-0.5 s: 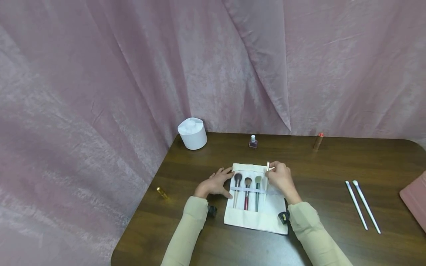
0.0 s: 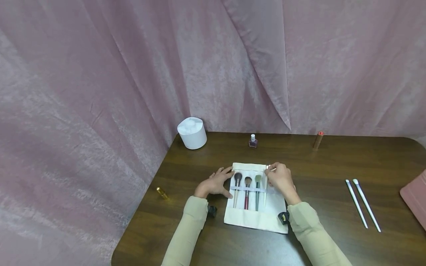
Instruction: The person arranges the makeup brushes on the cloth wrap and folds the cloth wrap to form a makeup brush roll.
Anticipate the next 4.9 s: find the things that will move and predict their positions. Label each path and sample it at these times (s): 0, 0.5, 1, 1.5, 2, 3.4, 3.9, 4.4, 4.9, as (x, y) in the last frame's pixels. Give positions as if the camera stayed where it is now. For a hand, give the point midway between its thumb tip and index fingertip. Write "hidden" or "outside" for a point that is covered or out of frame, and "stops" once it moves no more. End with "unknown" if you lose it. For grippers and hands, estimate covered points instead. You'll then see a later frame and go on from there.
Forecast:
thin cream makeup brush: (266, 186) (266, 190) (265, 193) stops
right hand: (264, 170) (264, 177) (264, 182) (264, 185) (265, 182) (321, 175) (345, 182) (346, 188) unknown

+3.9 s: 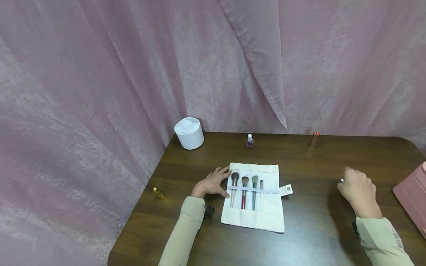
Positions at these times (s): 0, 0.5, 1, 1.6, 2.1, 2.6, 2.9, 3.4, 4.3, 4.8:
small-tipped lavender makeup brush: hidden hidden hidden (320, 188) (304, 176) (288, 162) (279, 164) (271, 170) (269, 179) (270, 185)

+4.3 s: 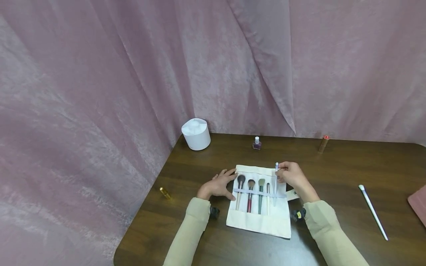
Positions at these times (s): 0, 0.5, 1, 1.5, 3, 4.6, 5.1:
small-tipped lavender makeup brush: (276, 183) (276, 188) (275, 196) (276, 199) stops
right hand: (274, 170) (274, 173) (273, 179) (275, 183) (286, 175) (359, 186) unknown

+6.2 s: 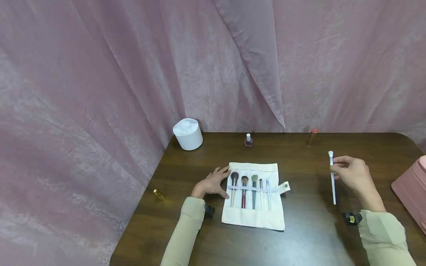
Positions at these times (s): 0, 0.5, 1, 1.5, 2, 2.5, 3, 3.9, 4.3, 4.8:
fluffy-tipped lavender makeup brush: (333, 178) (311, 169) (290, 163) (279, 167) (275, 174) (274, 182) (274, 191) (275, 196) (275, 196) (275, 193)
right hand: (329, 165) (309, 156) (291, 152) (280, 157) (272, 164) (271, 169) (271, 175) (271, 185) (272, 184) (268, 176)

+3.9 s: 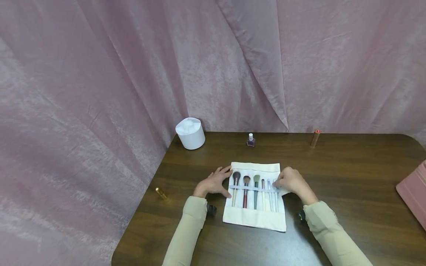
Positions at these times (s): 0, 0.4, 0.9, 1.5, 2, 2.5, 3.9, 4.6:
white cloth brush wrap: (255, 197) (255, 197) (255, 197) (255, 197) (255, 197) (255, 194) (263, 197) (264, 194)
thin cream makeup brush: (263, 194) (263, 194) (263, 194) (263, 194) (263, 194) (263, 193) (269, 189) (267, 184)
small-tipped lavender makeup brush: (270, 195) (270, 195) (270, 195) (270, 195) (270, 195) (271, 194) (272, 183) (268, 179)
fluffy-tipped lavender makeup brush: (276, 197) (277, 197) (277, 193) (277, 193) (277, 193) (277, 194) (275, 179) (269, 174)
left hand: (231, 182) (231, 181) (235, 168) (254, 159) (257, 162) (257, 164) (240, 174) (236, 196)
right hand: (273, 186) (273, 184) (270, 176) (246, 203) (237, 227) (238, 228) (272, 224) (283, 222)

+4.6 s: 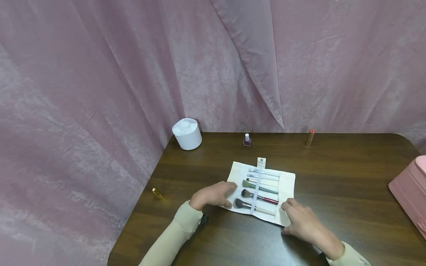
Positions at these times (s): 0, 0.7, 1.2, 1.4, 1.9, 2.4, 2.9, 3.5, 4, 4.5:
white cloth brush wrap: (260, 194) (260, 191) (259, 189) (259, 188) (263, 185) (263, 183) stops
left hand: (232, 195) (232, 208) (234, 204) (234, 204) (237, 201) (237, 193) (233, 190) (233, 180) (238, 177) (247, 182)
right hand: (279, 220) (286, 213) (283, 201) (283, 200) (283, 200) (285, 190) (286, 189) (286, 179) stops

